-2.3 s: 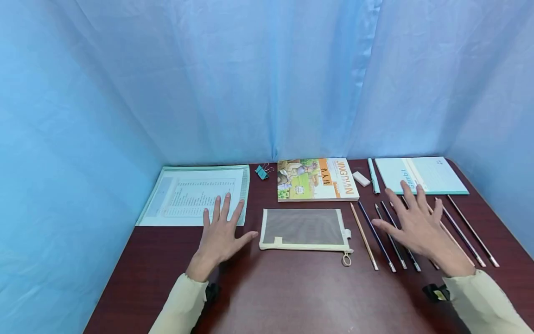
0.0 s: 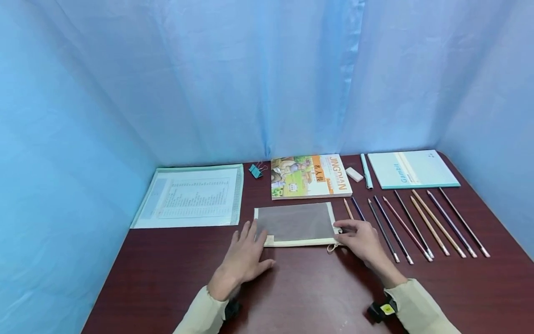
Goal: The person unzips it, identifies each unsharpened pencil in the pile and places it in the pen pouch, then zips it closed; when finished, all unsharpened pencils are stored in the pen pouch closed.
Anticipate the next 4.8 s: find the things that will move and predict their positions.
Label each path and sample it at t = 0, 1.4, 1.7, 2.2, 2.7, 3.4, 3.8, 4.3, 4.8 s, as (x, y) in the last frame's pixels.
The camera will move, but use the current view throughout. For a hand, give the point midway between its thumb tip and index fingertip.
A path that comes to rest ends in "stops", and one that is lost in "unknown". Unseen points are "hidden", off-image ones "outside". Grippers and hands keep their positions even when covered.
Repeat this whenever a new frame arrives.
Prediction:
mesh zipper pen pouch: (296, 225) (295, 224) (295, 224) (294, 225) (294, 226) (294, 226) (293, 228) (290, 233) (284, 239)
left hand: (278, 245) (292, 245) (272, 243) (241, 245) (257, 240) (274, 239) (281, 243) (283, 249) (284, 249)
right hand: (337, 229) (336, 231) (337, 230) (336, 231) (336, 232) (336, 232) (336, 232) (351, 218) (370, 223)

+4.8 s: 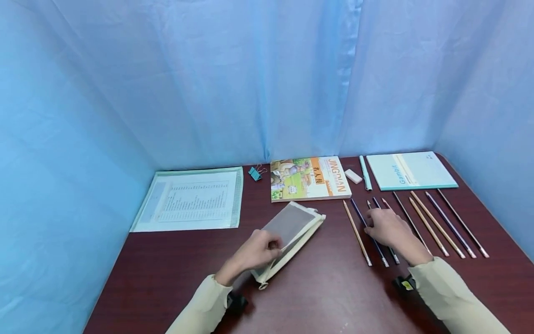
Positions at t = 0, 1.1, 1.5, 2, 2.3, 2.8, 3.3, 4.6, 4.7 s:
dark blue unsharpened pencil: (370, 233) (348, 230) (318, 244) (303, 243) (301, 243) hidden hidden hidden hidden
left hand: (285, 251) (300, 246) stops
right hand: (370, 224) (348, 220) (318, 233) (305, 225) (304, 227) (305, 228) (329, 221) (392, 211) (392, 213)

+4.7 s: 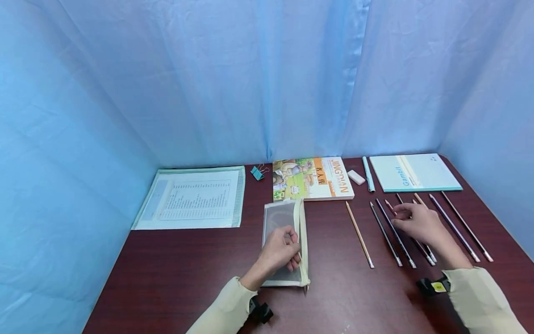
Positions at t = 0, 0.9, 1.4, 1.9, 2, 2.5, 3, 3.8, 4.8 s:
dark blue unsharpened pencil: (395, 233) (395, 233) (396, 234) (395, 228) (393, 227) (379, 226) (358, 230) (315, 239) (300, 241)
right hand: (395, 215) (396, 225) (398, 230) (394, 221) (392, 219) (378, 219) (357, 223) (314, 227) (306, 224)

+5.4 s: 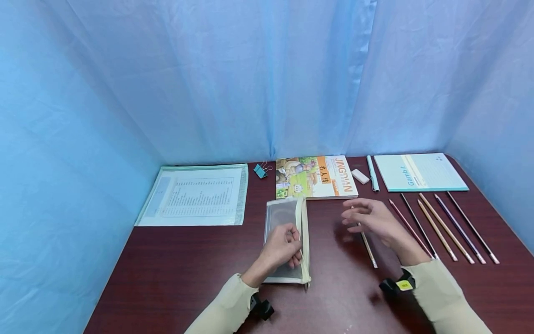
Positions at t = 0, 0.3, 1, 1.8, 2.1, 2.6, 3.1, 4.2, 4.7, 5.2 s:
black unsharpened pencil: (421, 227) (421, 227) (421, 227) (426, 227) (425, 218) (404, 220) (363, 229) (303, 243) hidden hidden
right hand: (349, 208) (377, 202) (421, 209) (425, 222) (423, 208) (405, 211) (363, 219) (304, 223) (308, 223) (354, 212)

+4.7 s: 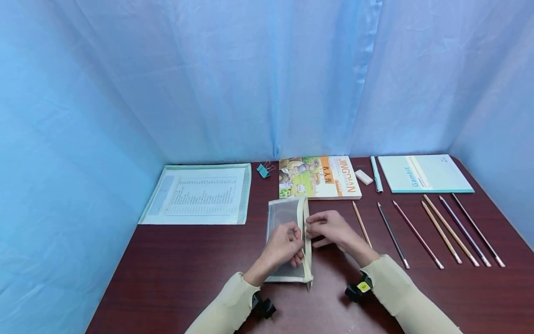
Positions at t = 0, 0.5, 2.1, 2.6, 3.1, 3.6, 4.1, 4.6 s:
natural wood unsharpened pencil: (451, 230) (451, 230) hidden hidden hidden (393, 225) (343, 238) (318, 238)
right hand: (311, 223) (358, 212) unknown

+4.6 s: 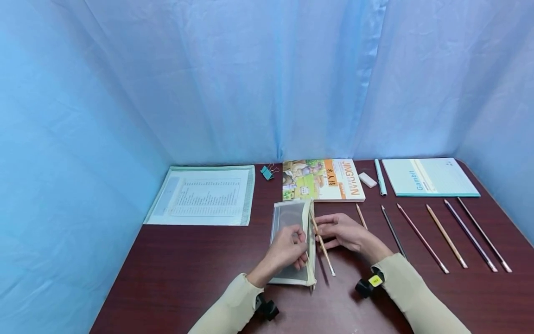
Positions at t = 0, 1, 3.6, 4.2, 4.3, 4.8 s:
black unsharpened pencil: (484, 234) (484, 234) (475, 221) (397, 225) (386, 228) (337, 241)
right hand: (318, 225) (334, 220) (469, 215) (398, 216) (385, 218) (334, 230)

